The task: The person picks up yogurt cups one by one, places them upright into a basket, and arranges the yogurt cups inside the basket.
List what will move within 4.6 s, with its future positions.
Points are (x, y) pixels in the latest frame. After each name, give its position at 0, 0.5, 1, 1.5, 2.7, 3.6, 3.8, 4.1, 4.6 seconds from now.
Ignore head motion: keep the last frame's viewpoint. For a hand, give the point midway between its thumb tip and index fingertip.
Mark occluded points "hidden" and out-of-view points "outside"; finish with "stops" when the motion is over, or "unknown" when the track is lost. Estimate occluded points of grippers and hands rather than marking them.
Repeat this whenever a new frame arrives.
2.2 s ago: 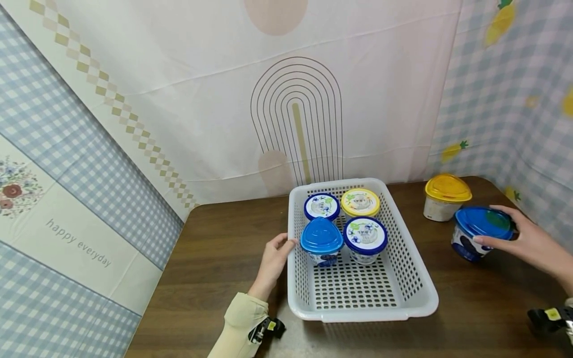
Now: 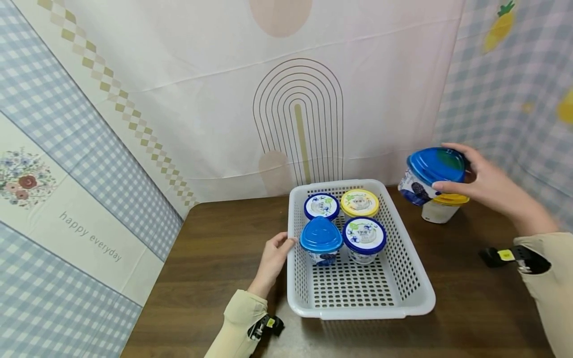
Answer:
yogurt cup with blue triangular lid: (432, 174) (389, 165) (363, 173) (338, 200) (326, 243) (324, 257) (324, 260) (324, 264) (324, 268)
right hand: (441, 162) (397, 155) (368, 164) (340, 193) (326, 237) (323, 252) (323, 254) (323, 257) (322, 262)

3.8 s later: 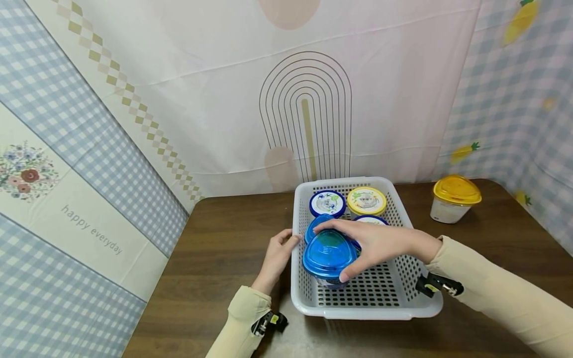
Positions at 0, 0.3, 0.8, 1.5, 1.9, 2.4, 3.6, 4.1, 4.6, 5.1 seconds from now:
yogurt cup with blue triangular lid: (329, 258) (329, 262) (330, 266) (329, 272) stops
right hand: (328, 252) (328, 255) (327, 260) (327, 267) (326, 274) (326, 274) (326, 267) (326, 263) (331, 259) (335, 248)

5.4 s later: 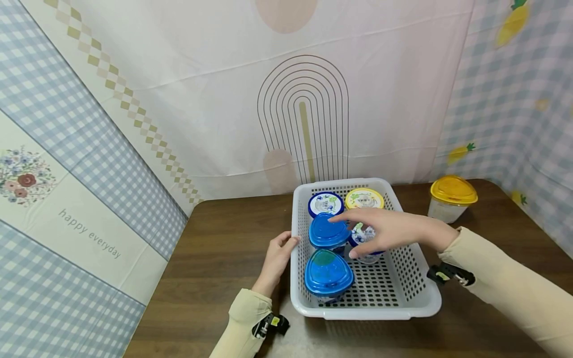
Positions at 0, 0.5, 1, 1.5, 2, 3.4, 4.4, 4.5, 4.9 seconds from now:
right hand: (341, 236) (367, 204) (398, 171) (421, 161) (440, 157) (464, 181) (460, 187) unknown

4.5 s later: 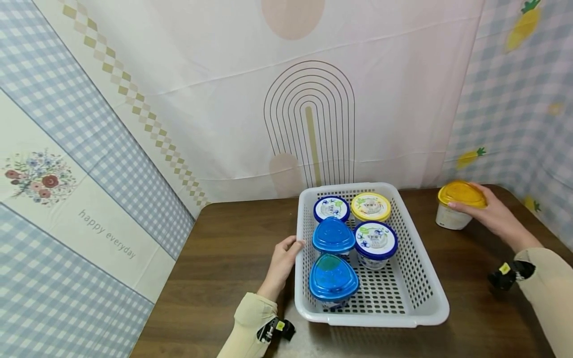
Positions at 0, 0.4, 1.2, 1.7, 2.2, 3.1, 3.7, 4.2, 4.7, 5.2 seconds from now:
yogurt cup with yellow triangular lid: (459, 205) (459, 205) (460, 205) (459, 205) (466, 197) (494, 178) (504, 169) (494, 166) (476, 163) (456, 160)

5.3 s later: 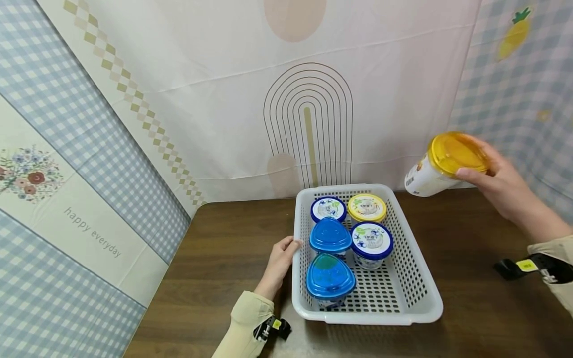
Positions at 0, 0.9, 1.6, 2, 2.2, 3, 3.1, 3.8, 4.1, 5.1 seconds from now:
yogurt cup with yellow triangular lid: (447, 164) (433, 181) (425, 204) (413, 223) (408, 233) (400, 257) (400, 259) (395, 264) (392, 269) (388, 274)
right hand: (459, 154) (444, 175) (435, 200) (419, 216) (412, 226) (404, 246) (402, 248) (395, 254) (392, 260) (385, 266)

